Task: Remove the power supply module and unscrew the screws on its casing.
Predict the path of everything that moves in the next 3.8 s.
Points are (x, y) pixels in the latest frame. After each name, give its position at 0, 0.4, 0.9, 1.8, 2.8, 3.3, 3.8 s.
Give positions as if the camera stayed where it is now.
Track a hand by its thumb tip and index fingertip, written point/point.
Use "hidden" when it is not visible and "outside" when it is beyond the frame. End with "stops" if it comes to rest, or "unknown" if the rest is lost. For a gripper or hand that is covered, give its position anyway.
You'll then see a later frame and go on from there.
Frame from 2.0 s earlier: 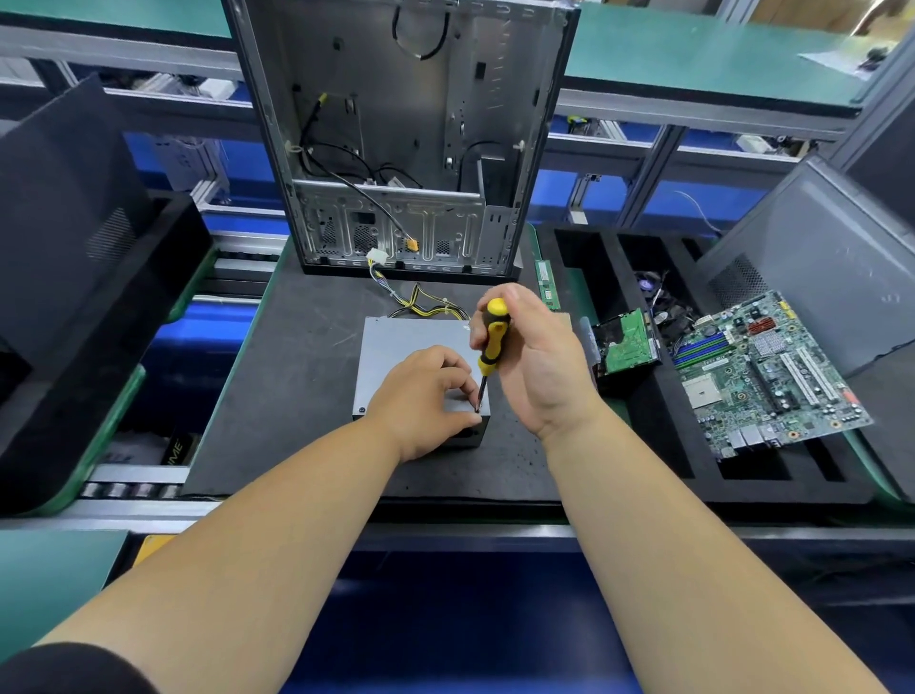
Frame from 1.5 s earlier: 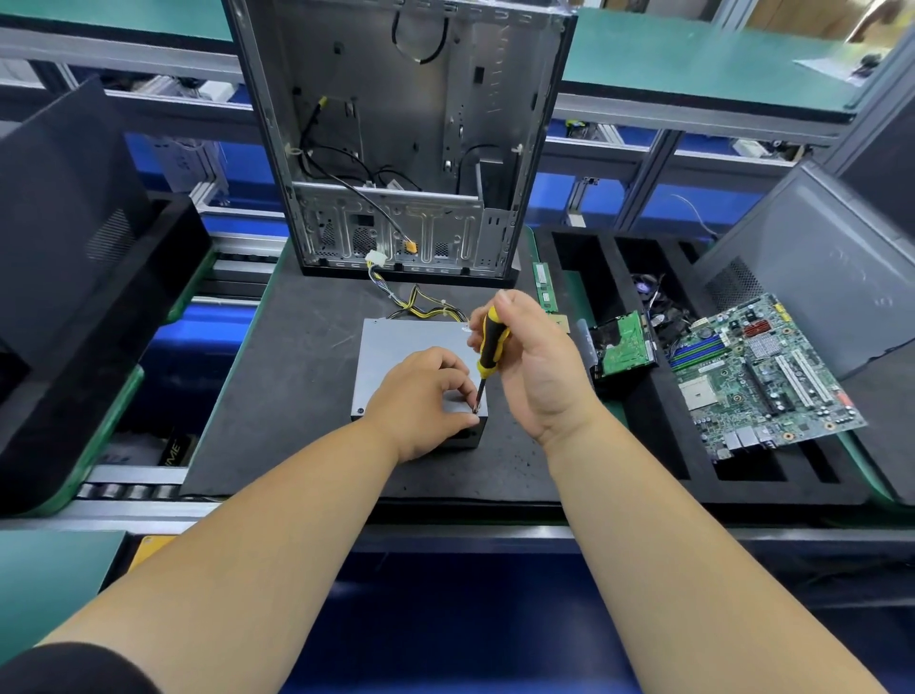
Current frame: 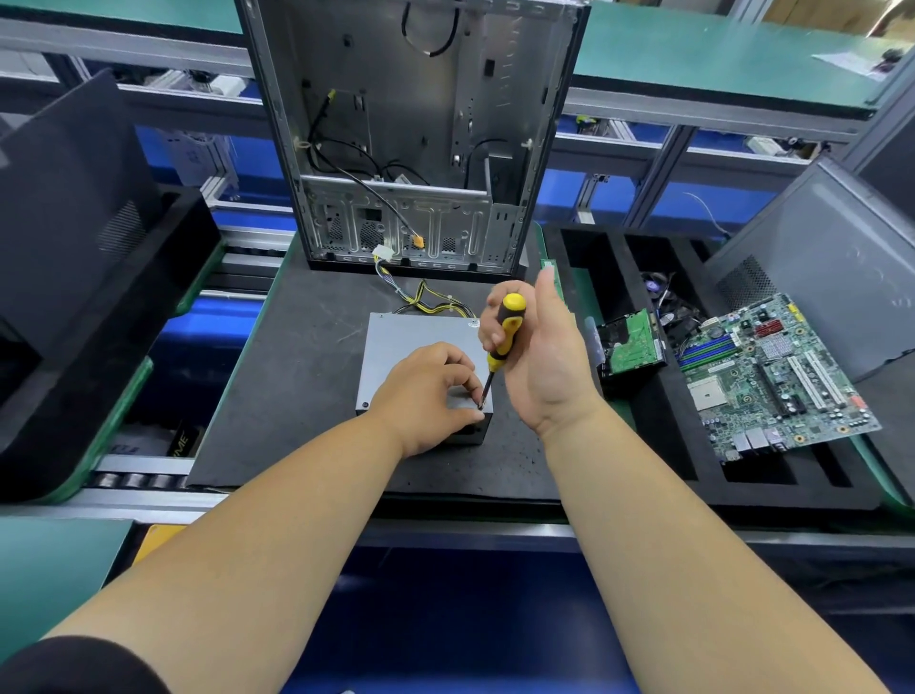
yellow and black screwdriver: (499, 348) (499, 348) (498, 354) (497, 353) (525, 340) (512, 347) (504, 353)
right hand: (531, 272)/(492, 310) (515, 281)/(485, 314) (509, 288)/(500, 315) (510, 290)/(500, 318) (519, 306)/(532, 333) (499, 330)/(519, 329) (478, 329)/(481, 319)

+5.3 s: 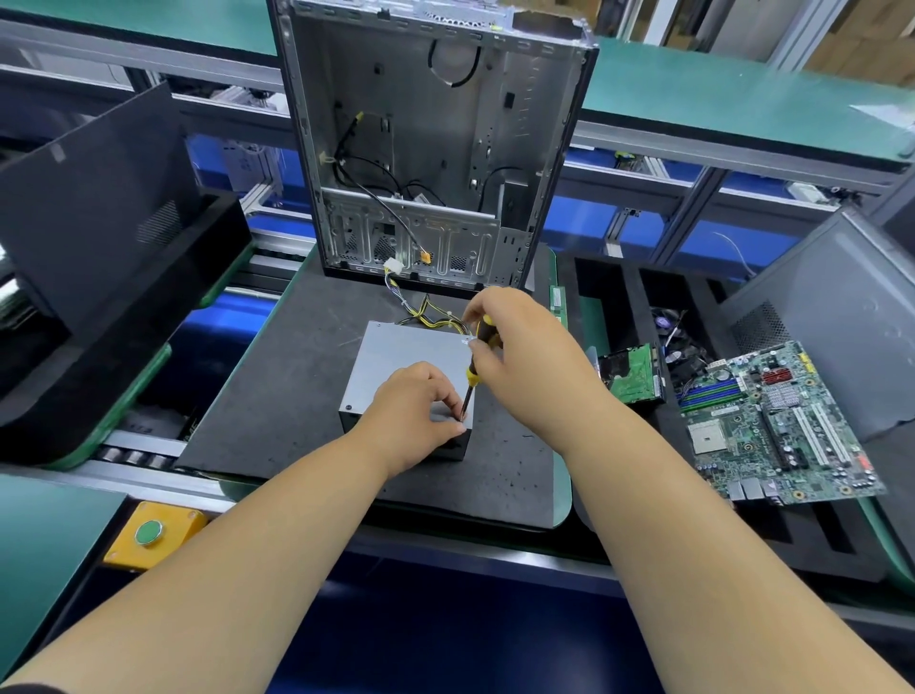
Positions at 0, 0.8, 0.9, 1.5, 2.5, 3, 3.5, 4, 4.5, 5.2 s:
yellow and black screwdriver: (476, 366) (573, 327) (576, 338) (550, 321) (542, 296) (476, 279) (365, 337) (344, 345) (346, 342) (331, 341)
small black screw: (462, 421) (495, 357) (510, 337) stops
left hand: (465, 425)/(462, 422) (506, 356)/(516, 359) (526, 339)/(540, 344) (484, 292)/(492, 291) (435, 292)/(448, 289) (377, 362)/(403, 341) (355, 418)/(348, 397) (349, 414)/(347, 400) (349, 414)/(349, 403) (352, 414)/(355, 393)
right hand: (476, 339)/(466, 320) (537, 334)/(534, 308) (533, 339)/(535, 327) (531, 326)/(527, 327) (541, 306)/(528, 296) (481, 258)/(471, 243) (373, 307)/(359, 298) (350, 317)/(333, 309) (350, 316)/(335, 307) (334, 287)/(332, 300)

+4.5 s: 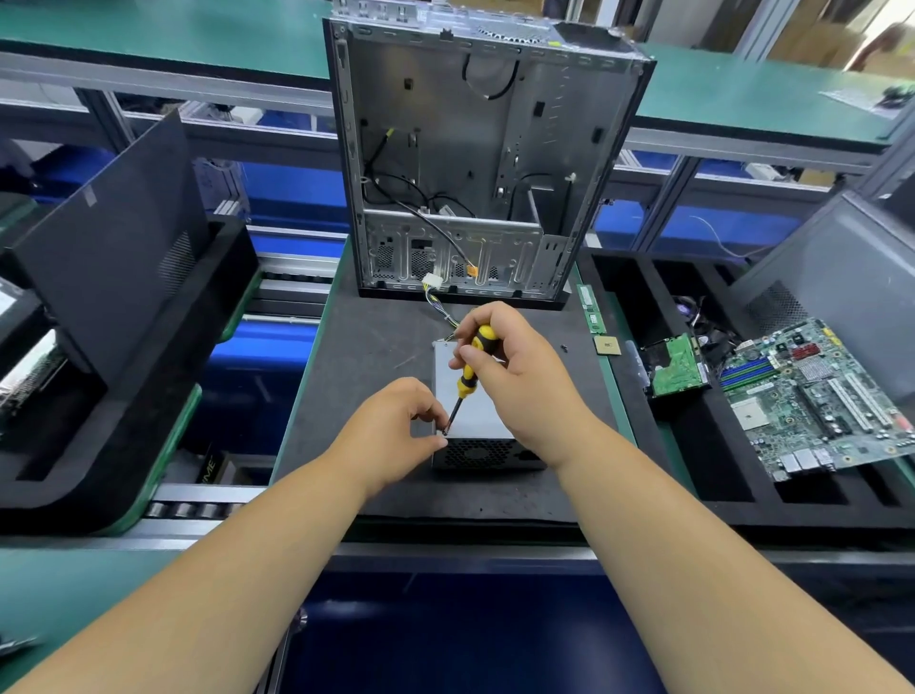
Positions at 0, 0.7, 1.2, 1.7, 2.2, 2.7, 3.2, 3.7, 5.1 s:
right hand: (467, 345)/(460, 338) (457, 319)/(454, 331) (466, 317)/(456, 344) (466, 312)/(463, 329) (467, 319)/(466, 341) (494, 296)/(460, 337) (471, 317)/(455, 333) (472, 315)/(472, 333) (464, 316)/(456, 338)

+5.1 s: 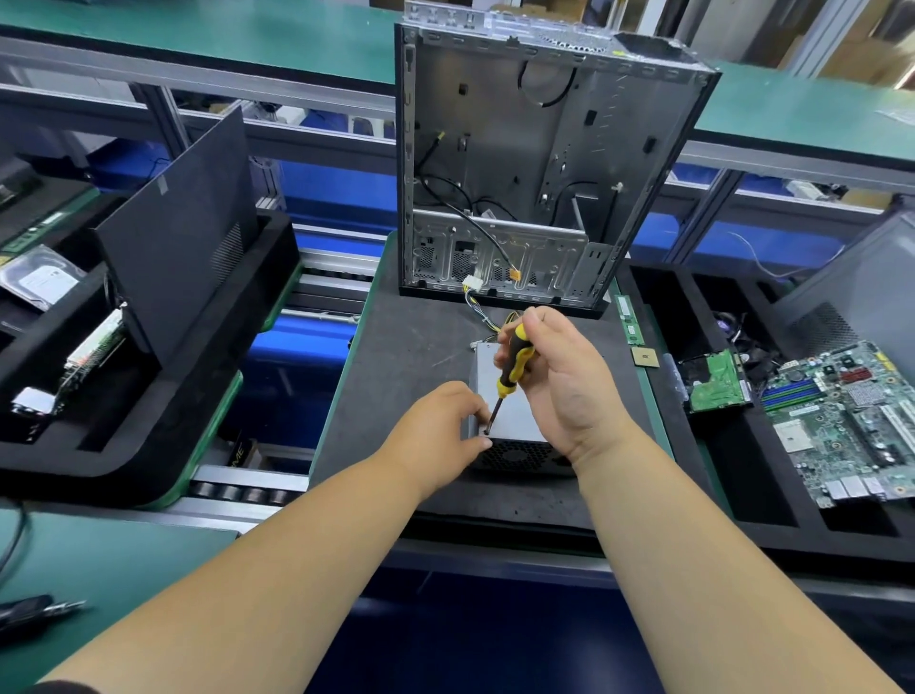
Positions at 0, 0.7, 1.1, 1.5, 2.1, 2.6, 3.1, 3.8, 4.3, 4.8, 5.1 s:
left hand: (489, 440)/(489, 421) (491, 438)/(490, 422) (491, 437)/(489, 427) (491, 436)/(489, 427) (495, 443)/(494, 395) (490, 437)/(496, 403) (487, 442)/(495, 409) (488, 442)/(487, 429) stops
right hand: (522, 316)/(512, 337) (530, 319)/(520, 333) (531, 312)/(506, 331) (519, 318)/(506, 339) (525, 319)/(525, 343) (538, 306)/(497, 331) (528, 314)/(509, 331) (527, 314)/(513, 335) (512, 315)/(512, 339) (548, 299)/(507, 328) (533, 310)/(516, 335)

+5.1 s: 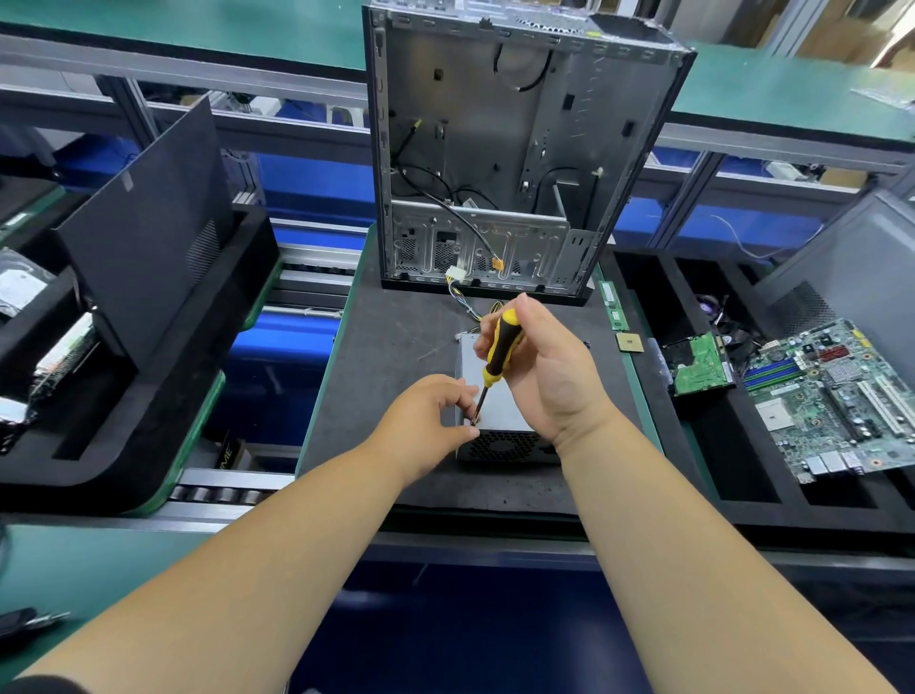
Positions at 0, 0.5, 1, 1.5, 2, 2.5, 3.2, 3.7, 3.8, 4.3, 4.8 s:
yellow and black screwdriver: (496, 361) (496, 363) (492, 363) (491, 360) (501, 361) (492, 362) (497, 359) (500, 364) (497, 363) (508, 360) (612, 332)
small black screw: (473, 424) (473, 422) (473, 423) (473, 422) (474, 420) (474, 419) (473, 424) (474, 421) (473, 422) (475, 420) (511, 379)
left hand: (473, 434)/(474, 425) (475, 431)/(474, 422) (473, 435)/(473, 424) (473, 434)/(474, 425) (475, 430)/(476, 423) (478, 428)/(474, 423) (476, 434)/(475, 425) (475, 429)/(475, 424) (475, 429)/(472, 425) (477, 427)/(477, 423) (504, 385)/(512, 382)
right hand: (513, 300)/(497, 325) (512, 293)/(497, 323) (510, 293)/(471, 330) (503, 305)/(482, 329) (522, 292)/(507, 323) (509, 296)/(485, 320) (516, 298)/(487, 318) (523, 292)/(501, 328) (507, 302)/(498, 333) (536, 296)/(500, 337) (629, 265)/(616, 287)

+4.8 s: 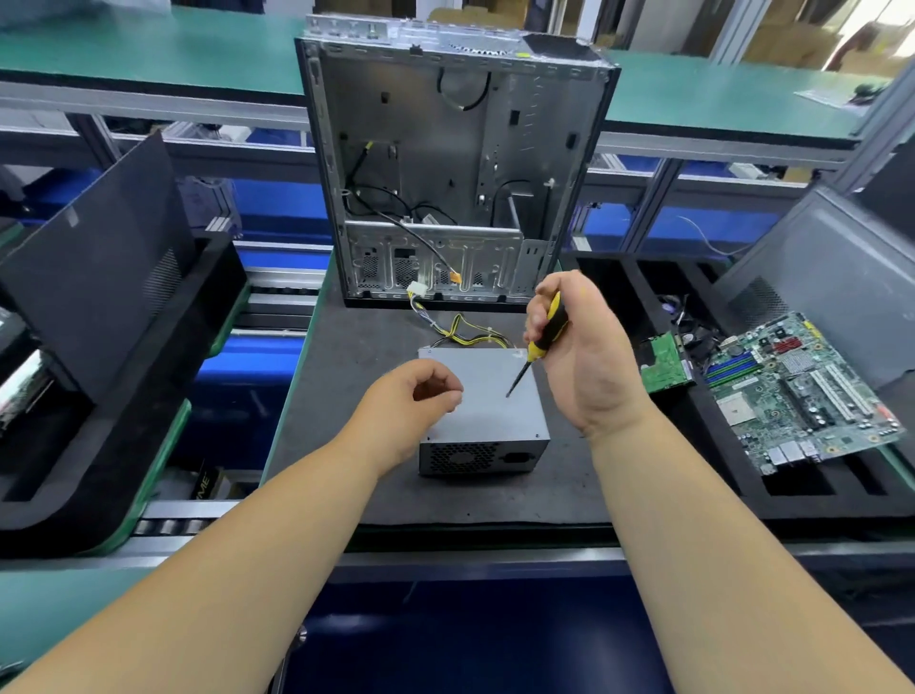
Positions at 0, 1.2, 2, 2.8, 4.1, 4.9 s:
yellow and black screwdriver: (542, 341) (643, 332) (678, 358) (743, 439) stops
small black screw: (459, 392) (559, 341) (557, 343) hidden hidden hidden
left hand: (453, 398)/(459, 394) (549, 335)/(557, 335) (553, 323)/(559, 326) (665, 386)/(678, 384) (423, 366)/(409, 379) (457, 382)/(455, 383)
right hand: (551, 275)/(543, 297) (646, 342)/(640, 351) (669, 383)/(674, 370) (746, 462)/(748, 451) (518, 365)/(521, 386) (495, 378)/(499, 387)

